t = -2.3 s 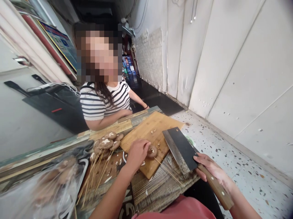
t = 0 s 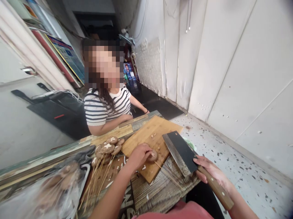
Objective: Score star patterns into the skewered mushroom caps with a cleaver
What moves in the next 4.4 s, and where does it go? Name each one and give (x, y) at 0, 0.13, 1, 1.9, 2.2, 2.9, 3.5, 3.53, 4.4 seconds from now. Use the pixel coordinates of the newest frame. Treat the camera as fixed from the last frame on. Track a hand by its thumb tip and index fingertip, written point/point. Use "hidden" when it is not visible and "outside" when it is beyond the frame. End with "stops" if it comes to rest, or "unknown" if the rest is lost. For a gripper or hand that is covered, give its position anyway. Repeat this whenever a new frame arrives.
cleaver with wooden handle: (189, 161) (191, 161) (190, 159) (194, 165) (188, 171) (185, 172) (181, 169) (180, 168) (169, 165)
left hand: (152, 152)/(153, 156) (152, 151)/(153, 155) (146, 161)/(150, 145) (164, 162)/(165, 165) (158, 163)/(154, 150) (158, 161)/(156, 152) (158, 161)/(157, 152) (158, 161)/(157, 152) (152, 159)/(151, 159)
right hand: (194, 157)/(193, 159) (194, 157)/(195, 162) (192, 157)/(198, 166) (199, 164)/(206, 178) (192, 168)/(197, 179) (188, 169)/(194, 176) (182, 165)/(190, 173) (182, 164)/(189, 171) (192, 185)/(179, 170)

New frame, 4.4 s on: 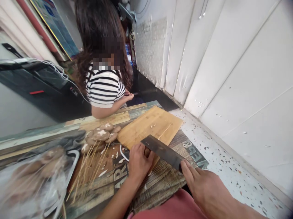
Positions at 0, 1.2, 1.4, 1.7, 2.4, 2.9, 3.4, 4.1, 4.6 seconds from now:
cleaver with wooden handle: (172, 158) (161, 157) (184, 157) (185, 161) (183, 162) (186, 162) (193, 160) (182, 160) (178, 162)
skewer with two mushroom caps: (152, 150) (154, 144) (153, 147) (152, 147) (151, 147) (152, 149) (152, 148) (152, 146) (149, 147)
left hand: (151, 150)/(150, 149) (151, 155)/(152, 152) (148, 152)/(150, 144) (152, 150)/(151, 142) (152, 148)/(151, 143) (151, 141)/(154, 143) (114, 158)/(115, 156) (151, 152)/(145, 142) (148, 154)/(145, 146)
right hand: (195, 179)/(183, 164) (179, 172)/(171, 165) (191, 163)/(195, 174) (191, 161)/(187, 162) (186, 160)/(188, 164) (190, 155)/(193, 160) (201, 156)/(199, 160) (187, 163)/(193, 170) (184, 162)/(181, 164)

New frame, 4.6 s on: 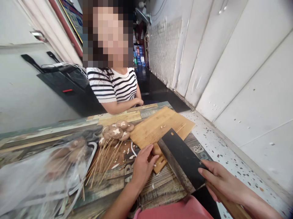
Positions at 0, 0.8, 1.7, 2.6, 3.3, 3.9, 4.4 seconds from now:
cleaver with wooden handle: (189, 167) (183, 158) (178, 176) (176, 175) (193, 167) (195, 168) (190, 162)
skewer with two mushroom caps: (158, 148) (157, 148) (167, 141) (167, 141) (160, 151) stops
left hand: (157, 154)/(155, 146) (157, 155)/(155, 146) (157, 161)/(160, 158) (158, 160)/(160, 158) (160, 157)/(160, 150) stops
right hand: (195, 168)/(191, 169) (187, 156)/(187, 160) (205, 199)/(189, 181) (200, 200)/(186, 180) (201, 169)/(205, 177) (202, 171)/(207, 178) (195, 165)/(198, 170)

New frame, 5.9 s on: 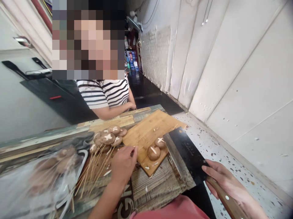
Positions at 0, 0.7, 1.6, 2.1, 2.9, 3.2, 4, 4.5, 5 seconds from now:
cleaver with wooden handle: (194, 165) (192, 166) (182, 171) (179, 167) (178, 176) (176, 178) (175, 180) (173, 172) (190, 169)
skewer with two mushroom caps: (160, 144) (148, 141) (147, 142) (147, 141) (151, 145) (151, 145) (151, 145) (152, 145) (152, 143)
left hand: (136, 148)/(136, 152) (155, 155)/(149, 143) (152, 156)/(150, 148) (152, 155)/(151, 148) (155, 161)/(157, 154) (154, 163)/(154, 153) (154, 163)/(154, 153) (158, 162)/(157, 156) (155, 157)/(154, 150)
right hand: (199, 166)/(204, 173) (197, 170)/(202, 179) (187, 175)/(191, 181) (183, 167)/(187, 175) (204, 201)/(187, 184) (204, 202)/(189, 183) (203, 206)/(188, 186) (198, 199)/(184, 179) (198, 178)/(202, 183)

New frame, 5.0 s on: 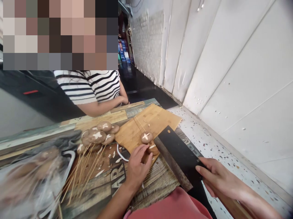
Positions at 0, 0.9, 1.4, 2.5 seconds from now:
left hand: (150, 154)/(149, 146) (152, 154)/(150, 145) (152, 154)/(150, 146) (152, 148)/(154, 145)
right hand: (194, 171)/(198, 176) (194, 170)/(199, 176) (190, 163)/(195, 169) (192, 161)/(192, 163)

